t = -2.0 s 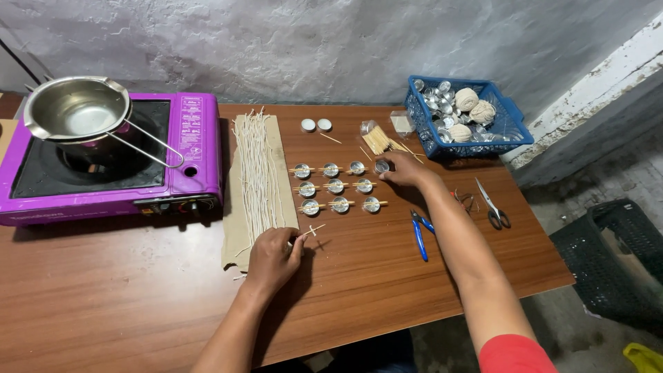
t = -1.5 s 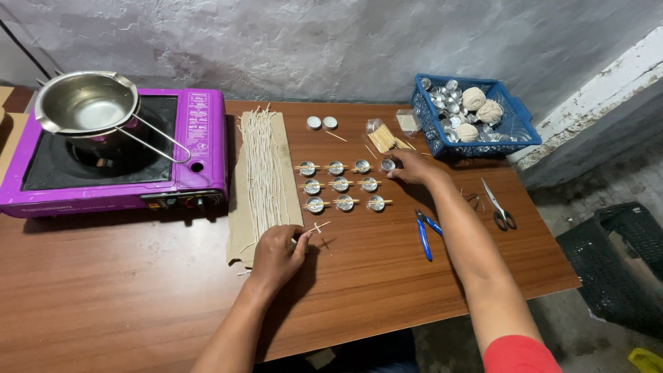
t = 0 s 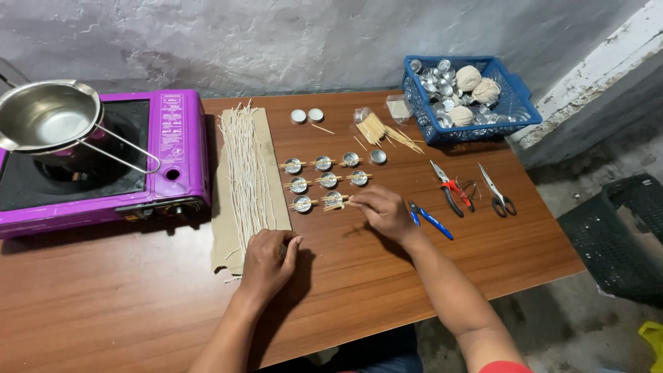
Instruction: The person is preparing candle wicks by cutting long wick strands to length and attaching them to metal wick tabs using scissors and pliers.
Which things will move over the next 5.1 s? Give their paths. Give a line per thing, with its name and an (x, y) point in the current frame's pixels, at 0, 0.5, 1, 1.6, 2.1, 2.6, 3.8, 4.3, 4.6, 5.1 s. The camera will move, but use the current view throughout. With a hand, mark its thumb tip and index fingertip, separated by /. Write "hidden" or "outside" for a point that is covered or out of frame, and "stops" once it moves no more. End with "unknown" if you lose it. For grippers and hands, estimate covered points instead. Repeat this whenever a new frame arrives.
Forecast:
toothpick holder with wick: (338, 204) (380, 154) stops
black-handled scissors: (498, 195) (498, 195) (498, 195) (498, 195) (498, 195) (498, 195) (503, 198) (512, 198) (521, 195) (497, 170)
left hand: (299, 241)/(296, 237) (294, 237)/(292, 234) (293, 236)/(290, 235) (288, 233)/(286, 233) (279, 231)/(275, 232) (267, 234)/(265, 230) (216, 274)/(233, 273) (228, 290)/(230, 283) (223, 288)/(230, 290) (226, 272)/(228, 270)
right hand: (352, 204)/(350, 203) (393, 154)/(390, 150) (388, 155)/(386, 150) (388, 157)/(386, 150) (406, 180)/(402, 175) (466, 172)/(467, 168) (499, 209)/(501, 213) (498, 205)/(503, 211) (512, 195)/(522, 198) (488, 179)/(501, 163)

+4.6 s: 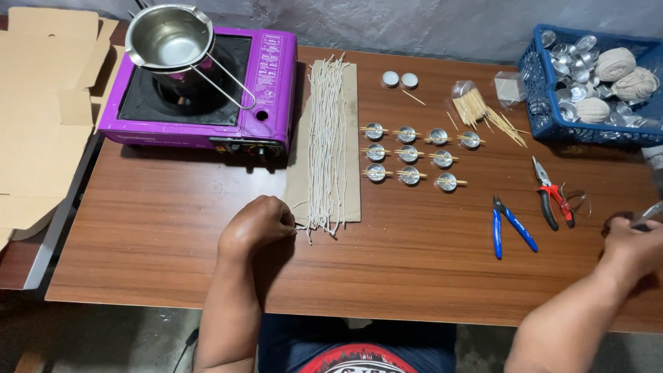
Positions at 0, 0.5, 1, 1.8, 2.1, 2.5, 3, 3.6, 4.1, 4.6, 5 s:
black-handled scissors: (637, 221) (618, 183) (433, 222) (392, 242) (392, 242) (389, 243) (389, 245) (390, 243) (385, 246) stops
long white wick strand: hidden hidden (336, 163) (336, 203) (338, 205) (339, 207) (340, 208) (342, 210) stops
short white wick piece: hidden hidden hidden (363, 203) (368, 206) (370, 207) (369, 210) (367, 208) (367, 218) (367, 221) (367, 224)
left hand: (285, 232)/(290, 235) (290, 218)/(292, 217) (330, 197)/(331, 193) (359, 213)/(356, 208) (363, 214)/(362, 210) (369, 220)/(366, 215) (369, 220)/(364, 214) (362, 219)/(363, 215) (371, 233)/(369, 232) (365, 233)/(364, 232) (362, 234)/(364, 233)
right hand: (624, 218)/(638, 225) (601, 192)/(629, 176) (425, 241)/(424, 214) (397, 262)/(391, 243) (394, 259)/(388, 240) (392, 261)/(386, 241) (393, 264)/(388, 243) (392, 260)/(389, 241) (390, 268)/(387, 246) (389, 270)/(385, 250) (388, 271)/(384, 251)

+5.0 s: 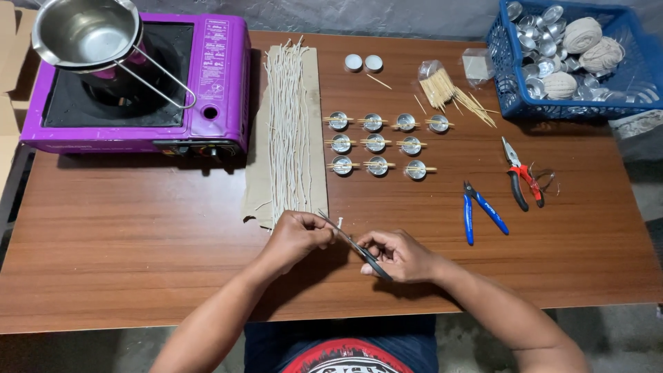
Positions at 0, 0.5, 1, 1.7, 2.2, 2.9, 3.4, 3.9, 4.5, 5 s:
black-handled scissors: (358, 249) (366, 247) (464, 187) (578, 168) (560, 175) stops
left hand: (333, 234)/(336, 233) (326, 235)/(330, 230) (279, 224)/(283, 221) (270, 236)/(273, 235) (297, 206)/(296, 195) (301, 201)/(303, 191) stops
right hand: (363, 270)/(358, 249) (369, 265)/(356, 245) (443, 217)/(448, 189) (575, 184)/(578, 178) (566, 191)/(564, 184) (446, 104)/(449, 104) (443, 98)/(448, 100) (449, 104)/(450, 102) (446, 98)/(450, 100) (445, 98)/(450, 96)

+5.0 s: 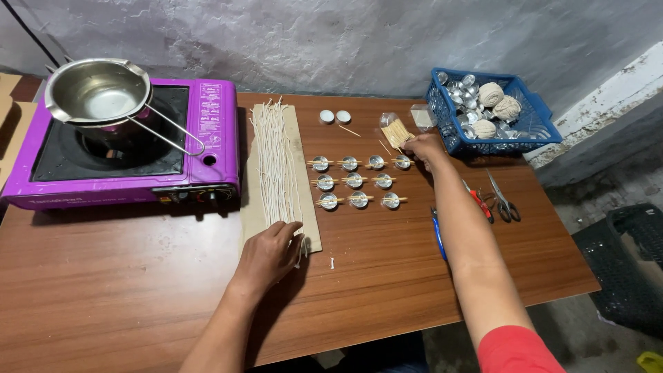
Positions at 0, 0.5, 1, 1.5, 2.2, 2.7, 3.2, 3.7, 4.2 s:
wooden toothpick: hidden hidden hidden hidden (418, 151) (420, 150) (379, 196) (358, 235) (351, 236)
wooden toothpick: hidden hidden hidden hidden (418, 153) (420, 153) (379, 198) (359, 236) (352, 239)
left hand: (297, 239)/(300, 227) (297, 239)/(300, 228) (297, 239)/(300, 228) (298, 239)/(300, 228) (297, 238)/(299, 227) (297, 236)/(298, 226) (313, 235)/(311, 226) (349, 232)/(344, 222) (340, 233)/(334, 229)
right hand: (404, 144)/(407, 142) (405, 144)/(408, 144) (413, 147)/(412, 147) (410, 146)/(409, 147) (423, 150)/(423, 150) (427, 150)/(427, 150) (390, 199)/(386, 199) (368, 237)/(367, 238) (361, 240)/(358, 241)

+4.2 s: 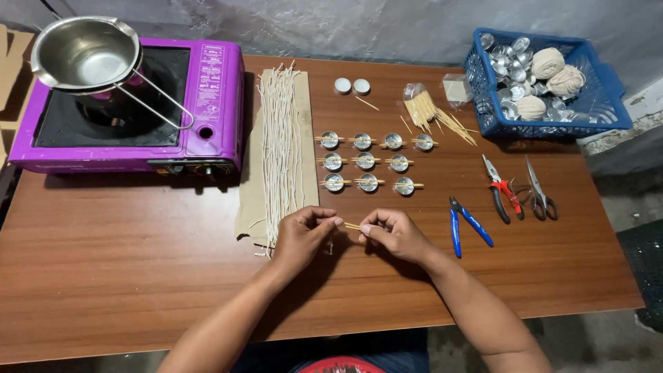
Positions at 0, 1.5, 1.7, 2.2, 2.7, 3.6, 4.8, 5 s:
wooden toothpick: (351, 225) (324, 196) (326, 194) (324, 195) (322, 195) (352, 221) stops
wooden toothpick: (352, 228) (451, 139) (459, 132) hidden hidden hidden hidden hidden
wooden toothpick: hidden hidden hidden hidden (446, 126) (352, 231) (352, 225) (351, 225)
left hand: (339, 221)/(335, 215) (315, 201)/(316, 196) (313, 201)/(313, 196) (311, 201)/(312, 197) (310, 201)/(311, 198) (338, 228)/(340, 222) stops
right hand: (361, 230)/(358, 230) (460, 146)/(460, 146) (464, 142)/(465, 141) (430, 127)/(431, 127) (450, 129)/(449, 131) (363, 234)/(366, 230) (364, 223)/(366, 220) (364, 224)/(367, 218)

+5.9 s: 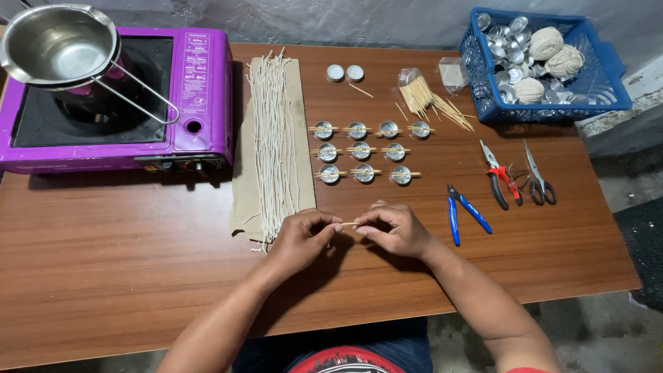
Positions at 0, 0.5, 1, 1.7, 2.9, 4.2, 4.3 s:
left hand: (338, 227)/(341, 220) (344, 235)/(344, 229) (345, 233)/(345, 229) (345, 244)/(346, 241) (342, 238)/(343, 236) (343, 234)/(344, 229) (340, 233)/(341, 231)

